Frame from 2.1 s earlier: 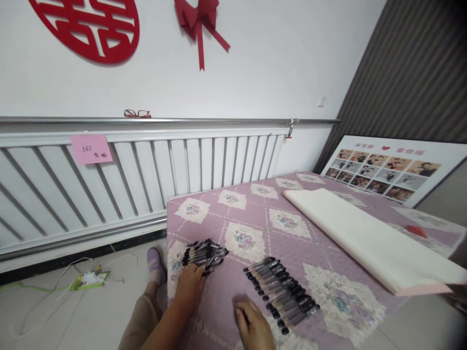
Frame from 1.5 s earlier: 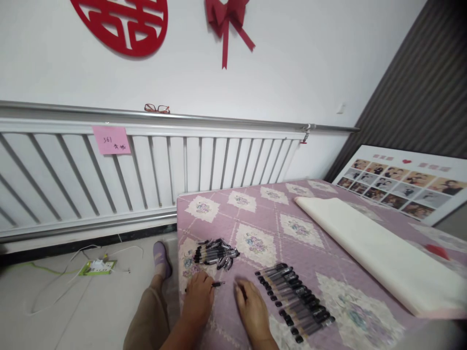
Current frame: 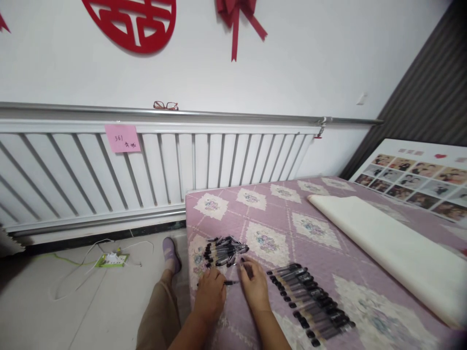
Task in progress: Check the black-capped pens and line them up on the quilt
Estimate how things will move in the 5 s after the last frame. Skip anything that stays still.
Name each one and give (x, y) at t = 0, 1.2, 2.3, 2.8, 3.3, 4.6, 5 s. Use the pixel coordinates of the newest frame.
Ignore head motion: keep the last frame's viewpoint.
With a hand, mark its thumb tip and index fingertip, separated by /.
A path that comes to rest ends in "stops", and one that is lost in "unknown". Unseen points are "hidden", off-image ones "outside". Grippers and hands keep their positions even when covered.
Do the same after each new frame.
clear pen with black grip: (219, 283) (221, 284) (224, 290) stops
left hand: (222, 284)/(226, 284) (223, 287)/(230, 284) (228, 294)/(234, 292) stops
right hand: (242, 267)/(242, 265) (254, 291)/(250, 286) (245, 297)/(244, 295) (243, 299)/(244, 298) (242, 299)/(242, 300) (242, 295)/(240, 291) (241, 295)/(240, 294)

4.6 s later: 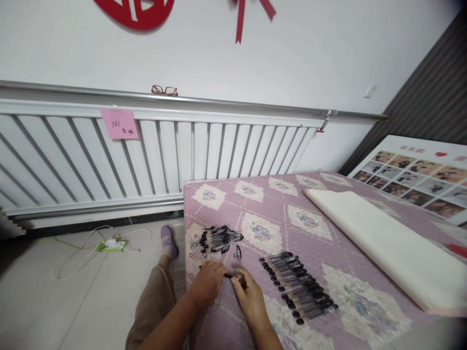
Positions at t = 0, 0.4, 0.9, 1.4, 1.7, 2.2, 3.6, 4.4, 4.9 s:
clear and black pen cap: (239, 252) (239, 252) (239, 252) (239, 252) (239, 252) (239, 252) (247, 262) (238, 273) (232, 275)
left hand: (224, 276)/(227, 276) (224, 276)/(228, 276) (223, 273)/(227, 271) (222, 272)/(224, 272) (222, 272)/(224, 272) (220, 269)/(222, 268) (220, 269)/(222, 268) (223, 274)/(225, 272) (223, 275)/(225, 276)
right hand: (235, 278)/(233, 274) (234, 278)/(233, 277) (236, 276)/(233, 280) (237, 275)/(236, 272) (237, 275)/(236, 274) (243, 272)/(241, 268) (244, 265)/(245, 256) (240, 272)/(238, 269) (236, 276)/(233, 277)

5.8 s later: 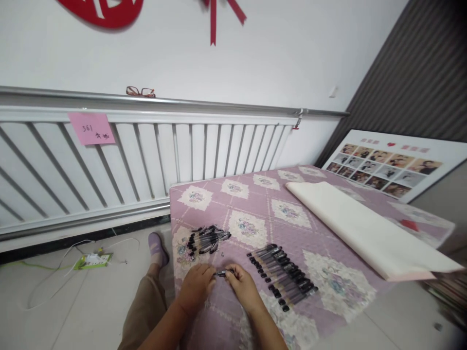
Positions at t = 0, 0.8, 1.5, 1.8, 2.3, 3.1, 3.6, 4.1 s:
clear pen with black grip: (217, 274) (252, 261) (269, 255) (268, 253) hidden hidden hidden hidden
clear and black pen cap: (225, 273) (266, 259) hidden hidden hidden hidden hidden hidden
left hand: (213, 277)/(216, 271) (212, 281)/(214, 260) (212, 280)/(216, 266) stops
right hand: (226, 272)/(225, 272) (265, 260)/(265, 255) (286, 249)/(283, 247) (287, 247)/(283, 244) (274, 259)/(270, 249) (271, 263)/(271, 249) (269, 260)/(269, 248) (249, 258)/(254, 244)

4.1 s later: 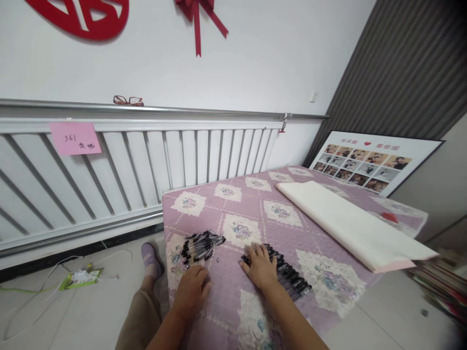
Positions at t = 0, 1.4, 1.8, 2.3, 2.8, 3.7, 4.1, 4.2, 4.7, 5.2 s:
clear pen with black grip: hidden hidden hidden hidden hidden (196, 269) (210, 300) (212, 300) (217, 302) (217, 302)
left hand: (207, 283)/(210, 275) (202, 271)/(203, 256) (202, 269)/(204, 256) (201, 270)/(202, 263) (200, 267)/(199, 266) (199, 267)/(202, 260) (209, 302)/(213, 298) (210, 305)/(214, 301) stops
right hand: (243, 261)/(248, 246) (224, 274)/(220, 269) (227, 279)/(222, 269) (226, 280)/(221, 274) (228, 278)/(224, 278) (233, 275)/(230, 275) (240, 277)/(237, 275) (239, 283)/(237, 281) (237, 296)/(233, 293) (238, 299)/(232, 297)

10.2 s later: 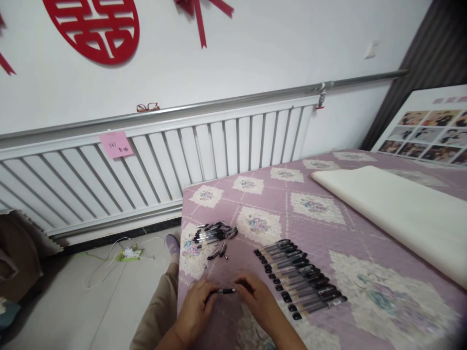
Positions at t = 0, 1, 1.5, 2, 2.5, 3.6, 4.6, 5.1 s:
left hand: (216, 293)/(221, 292) (215, 292)/(221, 291) (216, 293)/(221, 291) (216, 293)/(221, 291) (212, 293)/(219, 284) (204, 287)/(211, 271) stops
right hand: (237, 284)/(235, 287) (253, 259)/(247, 265) (259, 258)/(251, 262) (257, 256)/(250, 261) (255, 258)/(249, 261) (251, 259)/(245, 264) (250, 267)/(244, 273) (243, 269)/(240, 277)

